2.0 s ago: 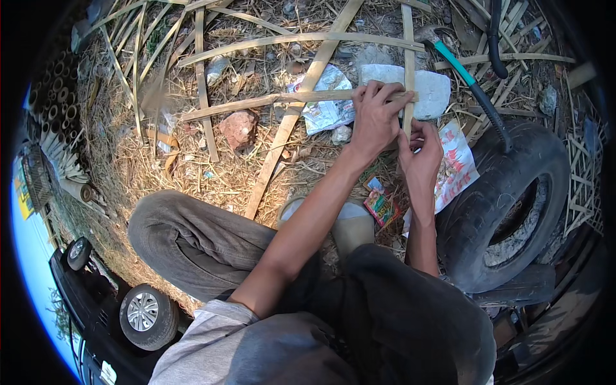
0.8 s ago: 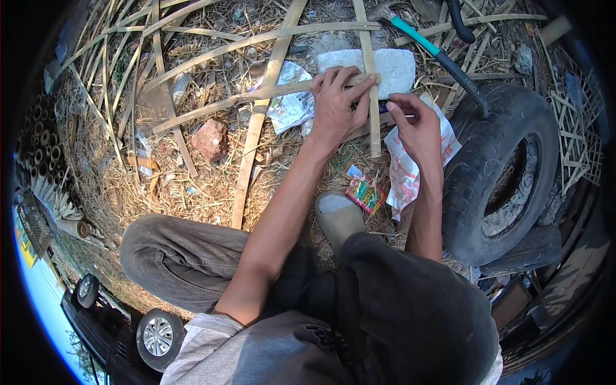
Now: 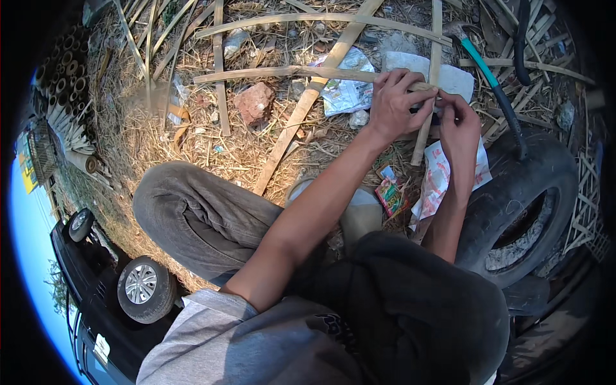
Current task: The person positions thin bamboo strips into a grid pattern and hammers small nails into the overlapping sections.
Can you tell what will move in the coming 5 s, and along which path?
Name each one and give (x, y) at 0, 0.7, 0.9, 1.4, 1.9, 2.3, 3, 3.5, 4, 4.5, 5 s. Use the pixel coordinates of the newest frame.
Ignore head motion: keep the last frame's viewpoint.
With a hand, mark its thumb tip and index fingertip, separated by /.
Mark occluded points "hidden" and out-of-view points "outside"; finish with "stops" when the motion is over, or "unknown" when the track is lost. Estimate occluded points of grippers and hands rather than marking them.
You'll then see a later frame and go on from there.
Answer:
bamboo strip lattice frame: (327, 21) (333, 21) (321, 15) (374, 2) (396, 12) (397, 17) (401, 23) (393, 20) (393, 18) (382, 12) (324, 6)
small metal nail: hidden hidden hidden hidden hidden hidden hidden hidden hidden (437, 175) (434, 96)
left hand: (429, 103)/(435, 93) (427, 100)/(433, 91) (419, 97)/(422, 87) (412, 93)/(412, 88) (415, 88)/(412, 81) (411, 84)/(406, 78) (412, 79)/(404, 74) (413, 82)/(407, 77) (415, 83)/(408, 76) (411, 82)/(406, 77) (424, 100)/(423, 93)
right hand: (447, 104)/(440, 92) (446, 97)/(452, 91) (429, 99)/(429, 90) (442, 139)/(440, 138) (453, 158)/(450, 160) (447, 164)/(445, 165) (440, 178)/(439, 175) (443, 178)/(442, 178) (440, 174)/(441, 174) (439, 174)/(438, 177) (447, 92)/(436, 101)

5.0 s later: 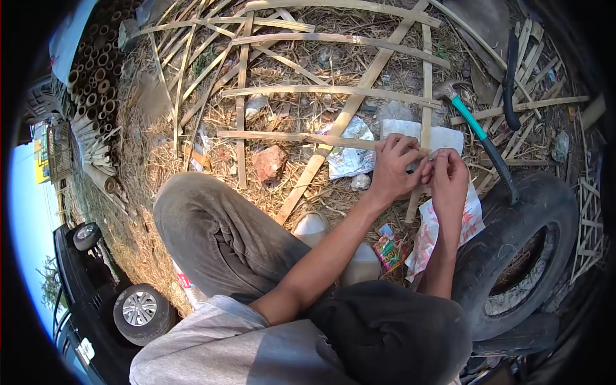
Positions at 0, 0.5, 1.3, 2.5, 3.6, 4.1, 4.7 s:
claw hammer with teal and black handle: (478, 132) (478, 132) (478, 132) (478, 132) (461, 206) (454, 201) (461, 206)
bamboo strip lattice frame: (335, 77) (343, 69) (343, 80) (342, 76) (348, 81) (342, 85) (342, 88)
small metal nail: (429, 158) (442, 151) (427, 148) (428, 152) (431, 151) stops
left hand: (422, 161)/(421, 155) (433, 164)/(436, 156) (420, 157)/(421, 144) (424, 155)/(426, 150) stops
right hand: (441, 153)/(431, 162) (462, 134)/(454, 139) (431, 152)/(433, 146) (443, 155)/(449, 149) (456, 214)/(448, 221) (448, 213)/(440, 221) (449, 215)/(442, 221)

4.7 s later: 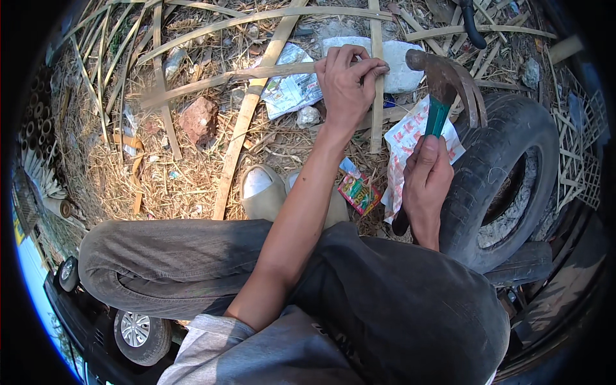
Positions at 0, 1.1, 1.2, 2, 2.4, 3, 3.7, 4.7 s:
claw hammer with teal and black handle: (435, 123) (427, 120) (430, 120) (413, 119) (422, 118) (432, 124) (426, 120) (423, 121)
right hand: (421, 137)/(413, 147) (419, 132)/(404, 150) (420, 133)/(406, 146) (409, 132)/(403, 143) (414, 132)/(404, 147) (422, 135)/(407, 150) (410, 137)/(400, 147) (414, 134)/(402, 151)

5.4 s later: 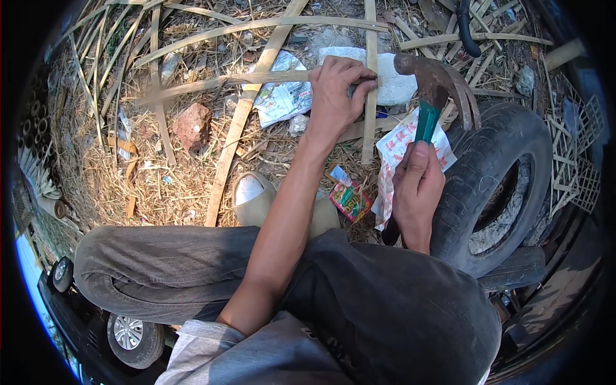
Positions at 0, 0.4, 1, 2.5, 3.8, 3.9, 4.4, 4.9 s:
claw hammer with teal and black handle: (425, 127) (424, 125) (405, 128) (398, 133) (394, 135) (408, 137) (397, 131) (431, 146)
bamboo strip lattice frame: (262, 21) (262, 21) (263, 20) (261, 6) stops
right hand: (412, 143)/(400, 155) (414, 142)/(403, 155) (404, 143)/(397, 152) (400, 149)/(391, 158) (386, 147)/(383, 153) (393, 149)/(386, 154) (399, 144)/(393, 151) (411, 150)/(400, 158)

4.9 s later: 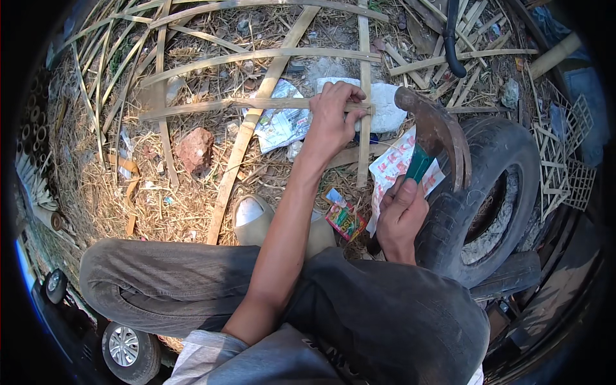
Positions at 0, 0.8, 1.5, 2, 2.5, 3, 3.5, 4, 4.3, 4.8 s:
claw hammer with teal and black handle: (418, 167) (397, 155) (400, 153) (403, 155) (414, 170) (442, 180) (374, 171) (366, 179) (378, 164) (432, 157)
bamboo strip lattice frame: (262, 40) (260, 45) (259, 60) (265, 34) (265, 31) (281, 12) (294, 12) (296, 8) (273, 24) (262, 41)
left hand: (362, 112)/(359, 97) (354, 113)/(352, 102) (353, 106)/(347, 97) (343, 105)/(341, 98) (329, 113)/(333, 99) (401, 41)/(397, 27) (304, 81)/(279, 76) (322, 67)/(303, 73) (331, 68)/(314, 78) (348, 67)/(346, 78)
right hand: (399, 173)/(389, 180) (399, 168)/(393, 182) (401, 160)/(394, 180) (400, 163)/(390, 180) (411, 183)/(394, 197) (437, 185)/(412, 198) (375, 182)/(364, 199) (348, 188)/(356, 198) (367, 173)/(359, 183) (419, 156)/(408, 167)

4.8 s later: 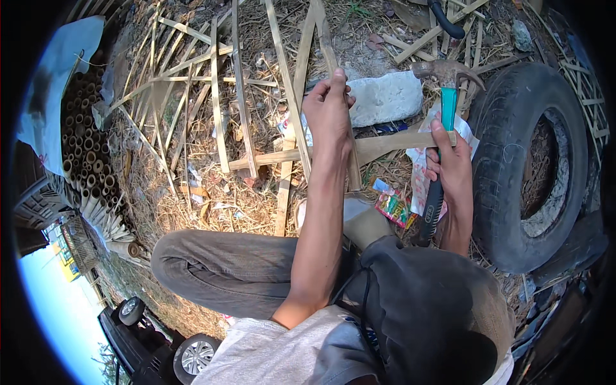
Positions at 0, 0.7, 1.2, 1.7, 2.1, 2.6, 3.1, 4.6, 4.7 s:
claw hammer with teal and black handle: (447, 119) (431, 119) (436, 111) (434, 108) (469, 117) (407, 127) (405, 119) (427, 69) (437, 64)
bamboo strip lattice frame: (268, 72) (270, 64) (277, 64) (251, 70) (260, 63) (263, 74) (262, 64) (265, 122) (270, 117)
left hand: (339, 68)/(345, 77) (353, 70)/(353, 83) (313, 77)/(298, 87) (294, 84)/(301, 102) (333, 90)/(301, 85) (316, 98)/(293, 96) (347, 103)/(306, 101) (310, 105)/(315, 104) (315, 101)/(320, 100)
right hand: (432, 121)/(429, 136) (418, 120)/(418, 133) (430, 111)/(424, 129) (429, 102)/(424, 121) (455, 103)/(451, 122) (381, 124)/(396, 132) (375, 124)/(392, 130) (406, 57)/(413, 75) (415, 51)/(419, 70)

